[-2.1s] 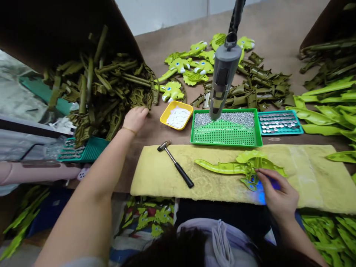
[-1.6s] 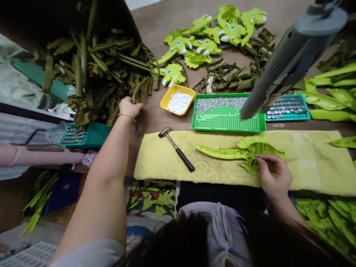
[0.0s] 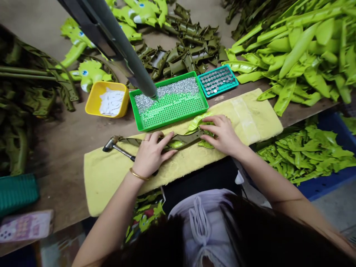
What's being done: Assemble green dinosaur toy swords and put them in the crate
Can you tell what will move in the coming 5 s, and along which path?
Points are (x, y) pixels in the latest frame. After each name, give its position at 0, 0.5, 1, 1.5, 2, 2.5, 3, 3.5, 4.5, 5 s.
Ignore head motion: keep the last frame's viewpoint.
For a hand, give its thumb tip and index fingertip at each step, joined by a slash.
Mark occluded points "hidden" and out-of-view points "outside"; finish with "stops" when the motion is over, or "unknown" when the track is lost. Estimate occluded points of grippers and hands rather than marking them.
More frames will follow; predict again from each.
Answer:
lime green dinosaur shell half, hollow side: (194, 131) (194, 131) (194, 131) (194, 131) (194, 131) (194, 131) (194, 130) (193, 131) (206, 128) (198, 128)
olive green curved lattice blade: (170, 141) (149, 143) (147, 140) (146, 140) (146, 139) (149, 145) (157, 139) (160, 142) (158, 144) (156, 144)
left hand: (174, 149)/(173, 133) (182, 146)/(184, 133) (181, 144)/(186, 131) (180, 144)/(186, 130) (181, 144)/(186, 130) (182, 145)/(187, 130) (147, 145)/(133, 142) (140, 149)/(121, 147) (199, 138)/(198, 136) (202, 148)/(200, 138)
right hand: (201, 135)/(199, 129) (200, 132)/(198, 127) (201, 132)/(198, 127) (201, 133)/(198, 127) (202, 132)/(198, 127) (201, 133)/(199, 127) (203, 133)/(201, 126) (203, 133)/(200, 127) (202, 140)/(200, 138) (205, 144)/(202, 143)

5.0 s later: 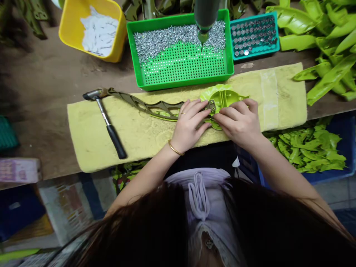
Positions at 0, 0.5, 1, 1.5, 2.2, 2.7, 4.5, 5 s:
olive green curved lattice blade: (159, 108) (158, 109) (158, 109) (156, 109) (158, 110) (158, 109) (163, 115) (163, 115)
left hand: (212, 124)/(212, 113) (211, 123)/(211, 116) (214, 127)/(213, 120) (218, 118)/(211, 121) stops
right hand: (218, 120)/(212, 119) (217, 119)/(214, 120) (227, 126)/(223, 121) (228, 124)/(227, 120) (221, 127)/(222, 125) (221, 127)/(220, 124) (229, 103)/(230, 104) (231, 100)/(231, 103)

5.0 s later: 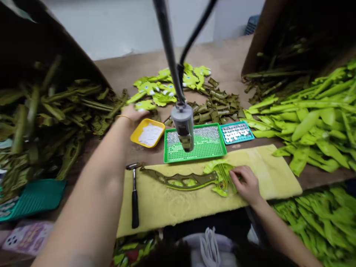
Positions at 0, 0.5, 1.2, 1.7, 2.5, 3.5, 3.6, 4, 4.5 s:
olive green curved lattice blade: (178, 180) (178, 180) (176, 181) (178, 179) (180, 182) (180, 184) (156, 180) (157, 179) (172, 181)
lime green dinosaur face shell with blue eye: hidden (163, 162) (250, 175) (236, 177) (221, 179) (221, 183) (228, 186) (236, 190) (228, 182)
right hand: (230, 173)/(231, 175) (213, 196)/(212, 166) (254, 200)/(255, 163) unknown

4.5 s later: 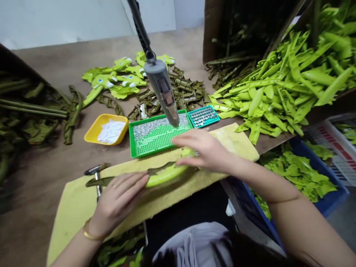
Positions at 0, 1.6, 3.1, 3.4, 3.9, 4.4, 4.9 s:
olive green curved lattice blade: (139, 174) (119, 177) (126, 181) (119, 182) (109, 182) (103, 187) (135, 180)
lime green dinosaur face shell with blue eye: (186, 157) (173, 159) (184, 164) (185, 163) (183, 158) (183, 158) (175, 161)
olive green curved lattice blade: hidden hidden (252, 128) (256, 115) (232, 119) (230, 115) (218, 105)
left hand: (137, 188)/(148, 181) (173, 169)/(171, 146) (192, 173)/(185, 157) (188, 169)/(188, 157) (187, 168)/(188, 154) (190, 167)/(189, 154) (190, 157)/(189, 145)

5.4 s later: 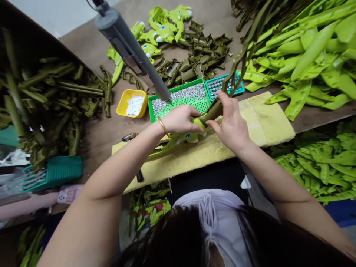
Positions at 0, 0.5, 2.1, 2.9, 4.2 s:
olive green curved lattice blade: (153, 148) (137, 150) (143, 148) (144, 148) (142, 143)
lime green dinosaur face shell with blue eye: (187, 135) (198, 139) (181, 134) (177, 134) (181, 148)
olive green curved lattice blade: (242, 59) (279, 92) (250, 86) (246, 82) (244, 103)
olive green grip piece: (214, 112) (222, 132) (218, 121) (218, 120) hidden
left hand: (203, 131)/(202, 120) (213, 153)/(204, 132) (225, 126)/(222, 109) (220, 127)/(221, 106) unknown
right hand: (207, 122)/(216, 97) (198, 138)/(204, 134) (254, 101)/(238, 102) (222, 118)/(226, 111) (223, 134)/(219, 125)

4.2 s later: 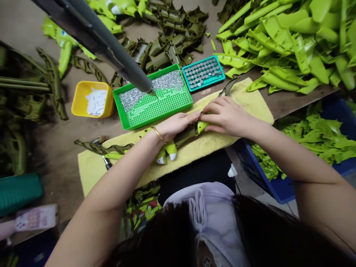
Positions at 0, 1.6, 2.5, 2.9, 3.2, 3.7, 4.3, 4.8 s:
olive green curved lattice blade: (111, 149) (112, 149) (107, 150) (100, 144) (78, 146) stops
lime green dinosaur face shell with blue eye: (161, 148) (172, 152) (161, 152) (147, 142) (133, 143) stops
olive green curved lattice blade: (225, 92) (232, 92) (225, 83) (218, 104) (192, 112) stops
olive green grip piece: hidden (202, 132) (183, 134) (184, 132) (171, 130) stops
short lime green blade cover: (204, 126) (228, 103) (210, 108) (195, 130) (188, 121) stops
gray electric screwdriver: (97, 41) (97, 41) (97, 41) (67, 37) (177, 20) (206, 22) (224, 51) (234, 82)
right hand: (205, 128)/(201, 119) (224, 112)/(229, 123) (204, 124)/(201, 136) (75, 81)/(80, 61) (130, 48)/(143, 38) (158, 51)/(163, 48) (179, 54)/(180, 31) (187, 100)/(196, 86)

